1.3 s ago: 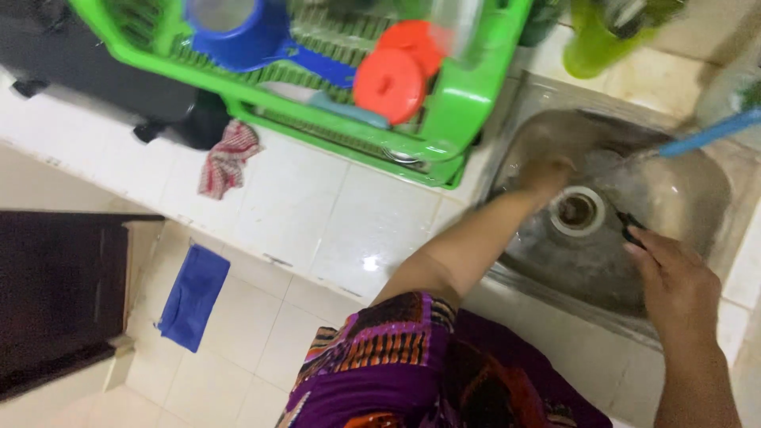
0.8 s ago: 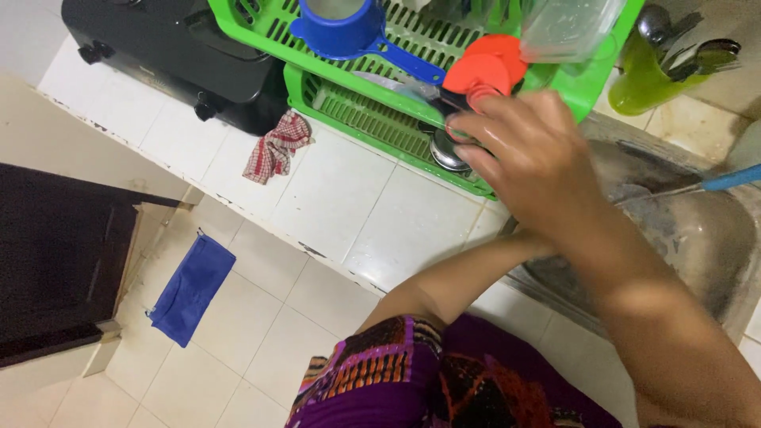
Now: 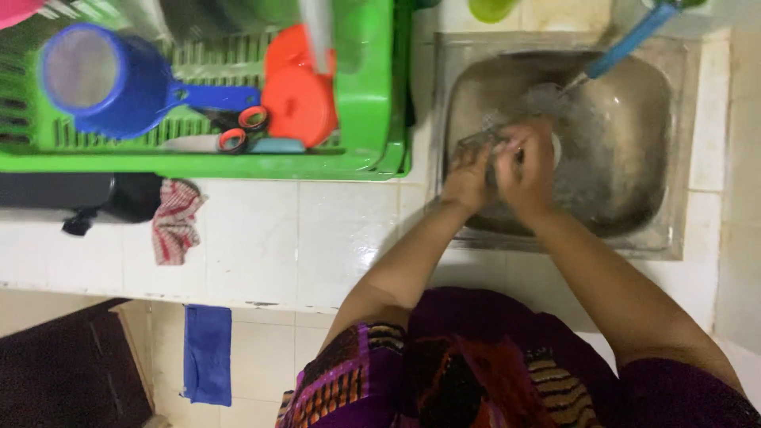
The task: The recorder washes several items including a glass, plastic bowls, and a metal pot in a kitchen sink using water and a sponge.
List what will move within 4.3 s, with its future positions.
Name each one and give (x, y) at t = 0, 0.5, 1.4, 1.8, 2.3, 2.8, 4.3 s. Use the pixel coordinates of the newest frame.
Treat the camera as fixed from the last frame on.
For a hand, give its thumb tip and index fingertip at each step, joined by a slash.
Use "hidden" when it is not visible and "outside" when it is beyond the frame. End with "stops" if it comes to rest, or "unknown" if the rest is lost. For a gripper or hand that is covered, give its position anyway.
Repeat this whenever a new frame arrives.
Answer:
clear drinking glass: (482, 150) (491, 155) (542, 114) (539, 114) (525, 125) (533, 100) (537, 114)
left hand: (492, 175)/(491, 145) (484, 186)/(485, 144) (533, 91)/(528, 104) (529, 91)/(521, 88) (529, 107)/(535, 97) (509, 95)/(527, 104) (545, 129)/(543, 97)
right hand: (504, 153)/(507, 142) (517, 154)/(508, 150) (540, 129)/(533, 127) (518, 127)/(509, 111) (543, 103)/(522, 114) (509, 123)/(516, 95) (556, 84)/(547, 110)

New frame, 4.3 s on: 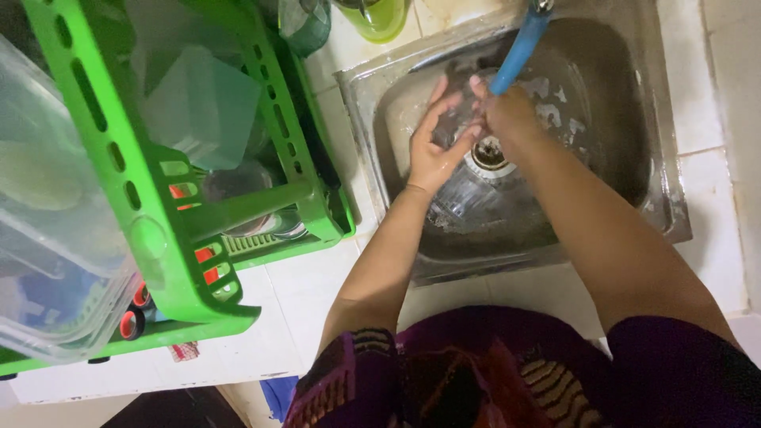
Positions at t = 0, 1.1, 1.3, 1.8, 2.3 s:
clear drinking glass: (461, 117) (463, 126) (466, 106) (451, 101) (454, 110)
left hand: (473, 131)/(457, 101) (459, 101)/(464, 74) (447, 84)/(458, 89) (445, 90)/(433, 77) (446, 94)/(446, 85)
right hand: (472, 75)/(475, 104) (459, 95)/(479, 76) (461, 117)/(465, 111) (447, 110)/(436, 100) (471, 84)/(451, 99)

